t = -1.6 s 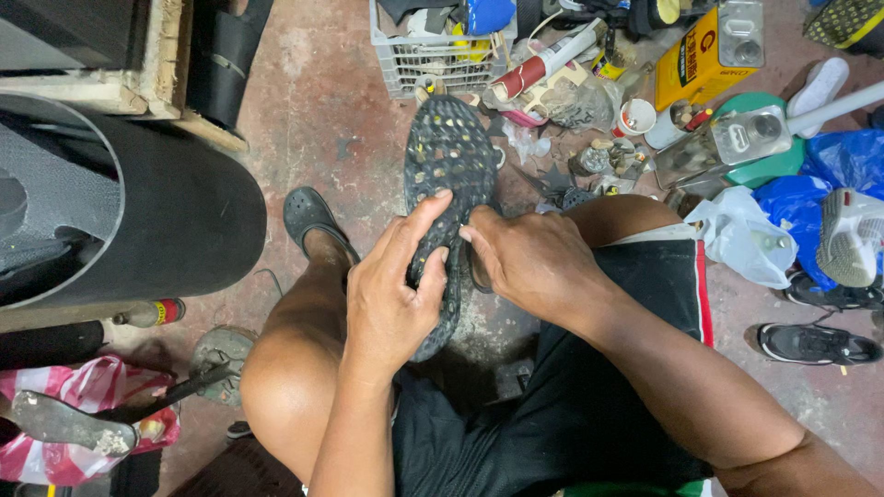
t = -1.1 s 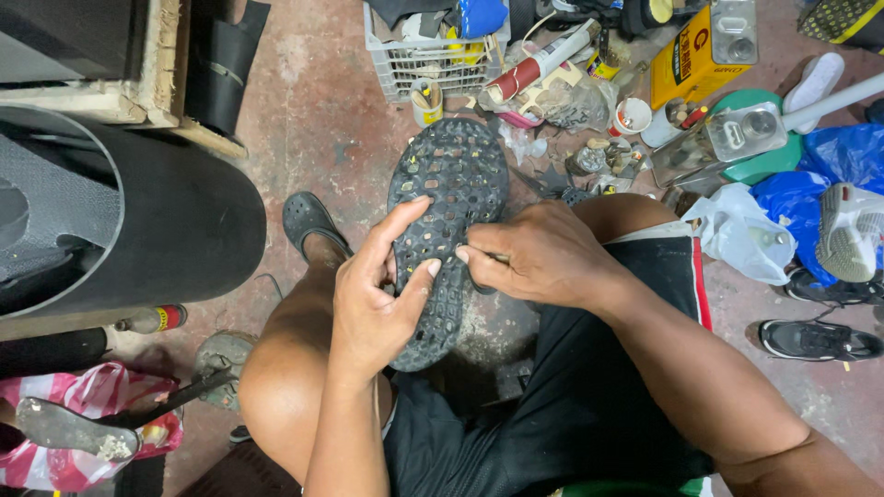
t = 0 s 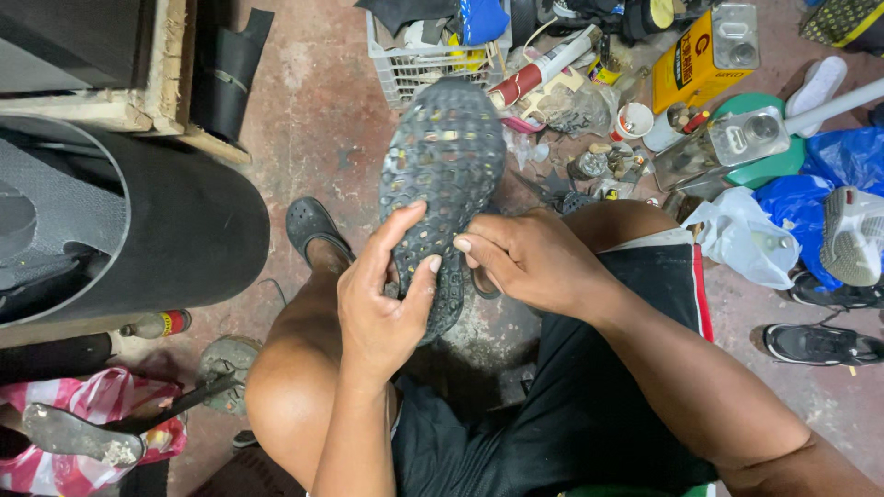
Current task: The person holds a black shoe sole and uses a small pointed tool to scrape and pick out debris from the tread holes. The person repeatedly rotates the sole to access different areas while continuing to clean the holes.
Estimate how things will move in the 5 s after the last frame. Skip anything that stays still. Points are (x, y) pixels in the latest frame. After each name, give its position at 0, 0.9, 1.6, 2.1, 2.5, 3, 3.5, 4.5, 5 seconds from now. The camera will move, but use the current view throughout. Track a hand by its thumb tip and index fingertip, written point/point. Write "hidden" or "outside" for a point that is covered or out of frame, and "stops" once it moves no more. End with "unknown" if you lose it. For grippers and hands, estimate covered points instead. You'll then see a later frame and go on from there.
black perforated shoe sole: (439, 207) (427, 229) (428, 213) (452, 225) (451, 222) (424, 208) (437, 215) (430, 198) (444, 202)
small pointed awl with yellow handle: hidden hidden (446, 249) (471, 260) (490, 269) (445, 266) (446, 253) (447, 225) (486, 247)
left hand: (433, 261)/(413, 207) (424, 255)/(399, 194) (412, 247)/(398, 181) (431, 258)/(433, 195) (416, 249)/(423, 188) (397, 244)/(377, 182) (417, 246)/(400, 184) (405, 247)/(361, 177) (416, 248)/(378, 181)
right hand: (460, 242)/(477, 261) (491, 261)/(527, 284) (453, 252)/(457, 246) (454, 270)/(478, 267) (452, 271)/(491, 274) (449, 273)/(475, 270) (451, 279)/(480, 279) (446, 236)/(474, 241) (452, 244)/(483, 253)

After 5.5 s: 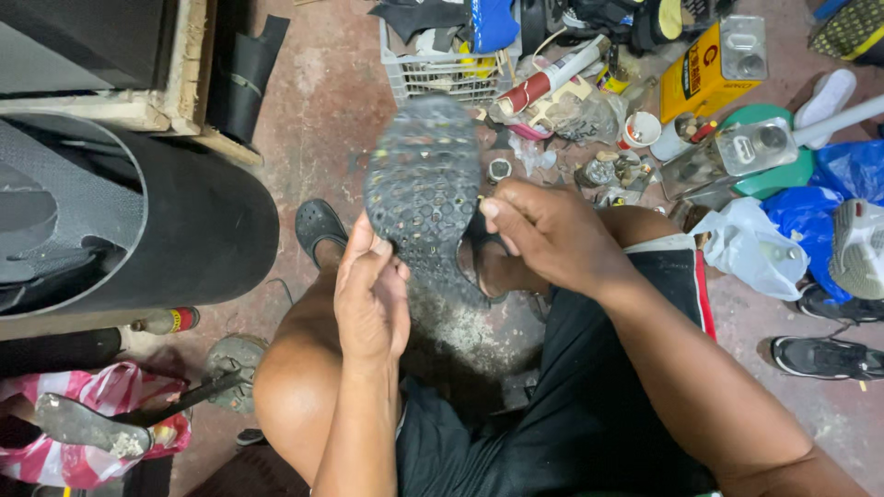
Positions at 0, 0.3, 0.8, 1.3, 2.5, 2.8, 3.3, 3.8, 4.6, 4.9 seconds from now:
black perforated shoe sole: (425, 200) (408, 218) (404, 228) (394, 217) (404, 223) (426, 203) (454, 227) (442, 249) (445, 225) (414, 249)
small pointed awl with yellow handle: (486, 202) (475, 214) (482, 244) (449, 255) (451, 243) (457, 237) (498, 226) (540, 215) (510, 218) (500, 220)
left hand: (383, 241)/(387, 189) (429, 252)/(412, 217) (389, 231)/(391, 209) (393, 233)/(395, 210) (395, 242)/(378, 202) (417, 241)/(413, 220) (448, 259)/(443, 224) (409, 244)/(420, 213) (418, 247)/(419, 246) (349, 245)/(367, 263)
right hand: (489, 208)/(501, 232) (480, 224)/(478, 229) (487, 247)/(487, 262) (451, 265)/(470, 267) (453, 252)/(466, 272) (446, 236)/(449, 227) (443, 237)/(447, 223) (531, 168)/(528, 199) (459, 268)/(453, 259) (465, 223)/(461, 195)

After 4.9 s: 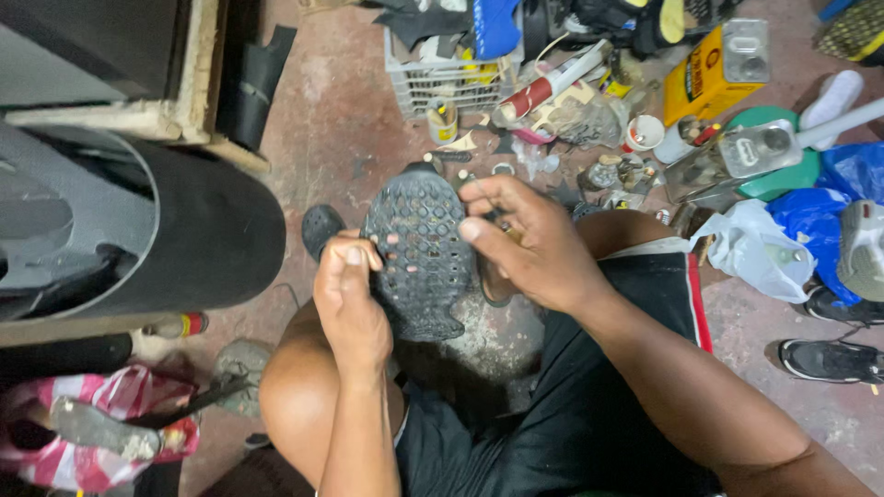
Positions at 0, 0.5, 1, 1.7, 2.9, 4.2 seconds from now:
black perforated shoe sole: (418, 253) (435, 251) (426, 236) (438, 233) (433, 252) (454, 269)
small pointed awl with yellow handle: (503, 224) (508, 230) (513, 237) (506, 240) (499, 240) (504, 257)
left hand: (355, 250)/(373, 267) (425, 247)/(429, 232) (426, 246)/(437, 239) (440, 256)/(428, 247) (401, 255)/(385, 254) (441, 280)/(433, 277)
right hand: (468, 227)/(465, 200) (492, 208)/(483, 198) (474, 229)/(476, 197) (477, 243)/(469, 245) (465, 255)/(450, 229) (463, 280)/(460, 266)

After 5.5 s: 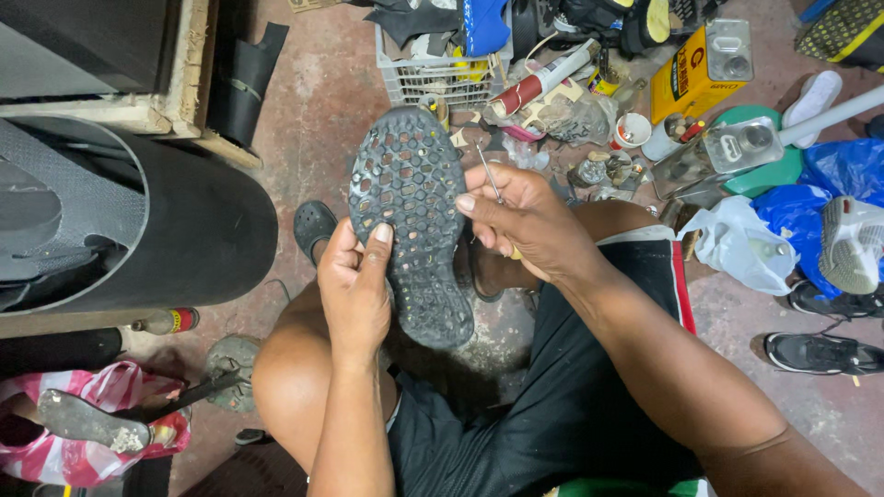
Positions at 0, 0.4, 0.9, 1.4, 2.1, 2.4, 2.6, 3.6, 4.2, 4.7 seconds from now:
black perforated shoe sole: (412, 224) (411, 228) (399, 249) (394, 273) (386, 267) (401, 248) (403, 214) (423, 230) (438, 211) (407, 205)
small pointed awl with yellow handle: (499, 200) (501, 205) (491, 218) (489, 236) (486, 238) (498, 222) (499, 217) (499, 214) (513, 198) (487, 212)
left hand: (385, 227)/(392, 218) (359, 237)/(389, 217) (399, 258)/(409, 232) (381, 282)/(391, 252) (374, 233)/(399, 200) (341, 266)/(368, 220) (321, 243)/(335, 257) (390, 222)/(321, 174) (408, 239)/(419, 214) (388, 230)/(390, 207)
right hand: (466, 201)/(461, 197) (470, 201)/(465, 202) (451, 228)/(445, 227) (444, 252)/(441, 243) (448, 250)/(439, 244) (463, 224)/(465, 224) (464, 219)/(465, 217) (456, 217)/(458, 213) (474, 199)/(472, 188) (459, 243)/(434, 206)

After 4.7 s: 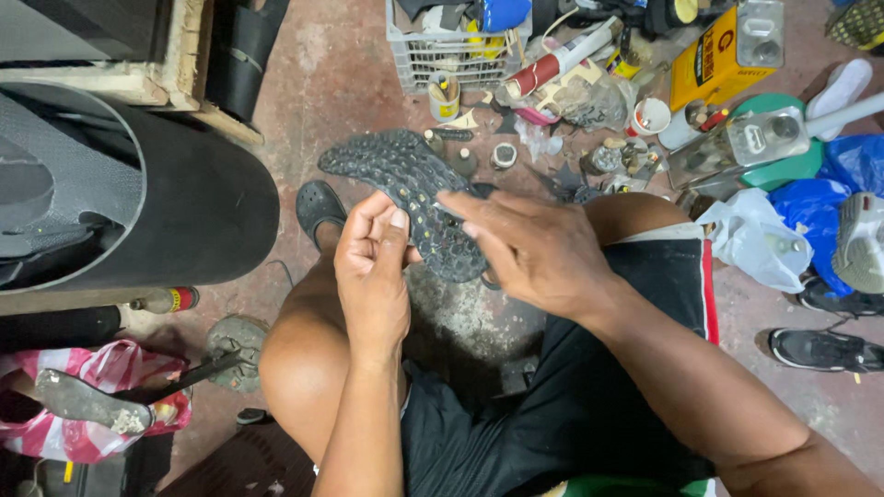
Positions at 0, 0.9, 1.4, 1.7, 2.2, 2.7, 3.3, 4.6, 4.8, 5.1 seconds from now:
black perforated shoe sole: (417, 191) (419, 181) (446, 191) (462, 201) (472, 230) (459, 223) (462, 231) (464, 227) (466, 243) (453, 240)
small pointed awl with yellow handle: (502, 200) (449, 228) (477, 244) (492, 253) (510, 249) (503, 238) (499, 245) (490, 245) (511, 252) (491, 245)
left hand: (397, 216)/(399, 191) (408, 242)/(408, 192) (435, 256)/(434, 210) (443, 270)/(450, 221) (444, 271)/(454, 227) (445, 251)/(429, 202) (451, 260)/(439, 210) (454, 262)/(447, 210) (449, 263)/(446, 216) (426, 249)/(421, 201)
right hand: (473, 233)/(448, 193) (469, 247)/(446, 214) (458, 250)/(473, 235) (468, 260)/(493, 249) (483, 269)/(510, 269) (469, 243)/(490, 234) (474, 252)/(502, 248) (473, 253)/(503, 248) (476, 262)/(512, 258) (482, 232)/(481, 201)

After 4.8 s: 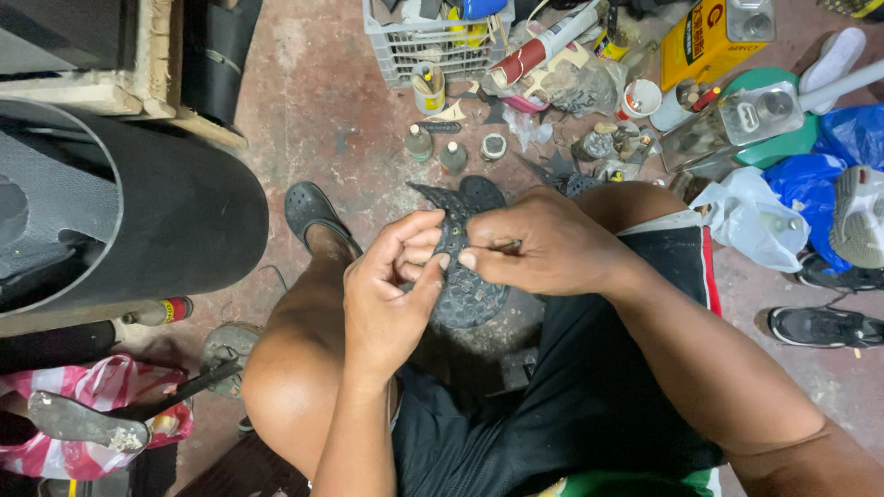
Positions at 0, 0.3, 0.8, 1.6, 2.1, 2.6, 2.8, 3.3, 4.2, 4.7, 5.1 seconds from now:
black perforated shoe sole: (456, 242) (443, 239) (432, 209) (437, 221) (449, 240) (439, 222) (440, 217) (456, 212) (460, 250) (468, 274) (441, 242)
small pointed awl with yellow handle: (503, 248) (481, 243) (443, 234) (471, 242) (488, 247) (484, 240) (447, 236) (464, 241) (493, 251) (488, 227) (484, 209)
left hand: (440, 263)/(434, 215) (416, 250)/(408, 201) (423, 261)/(403, 199) (425, 264)/(411, 198) (427, 267)/(413, 200) (420, 246)/(402, 196) (424, 251)/(410, 200) (438, 261)/(434, 202) (454, 264)/(451, 234) (455, 267)/(453, 257) (408, 233)/(404, 229)
right hand: (467, 261)/(504, 255) (472, 229)/(469, 198) (452, 242)/(451, 228) (449, 251)/(464, 237) (462, 259)/(494, 254) (459, 250)/(479, 245) (451, 242)/(468, 232) (454, 253)/(477, 242) (469, 260)/(498, 251) (474, 266)/(497, 258) (458, 221)/(480, 254)

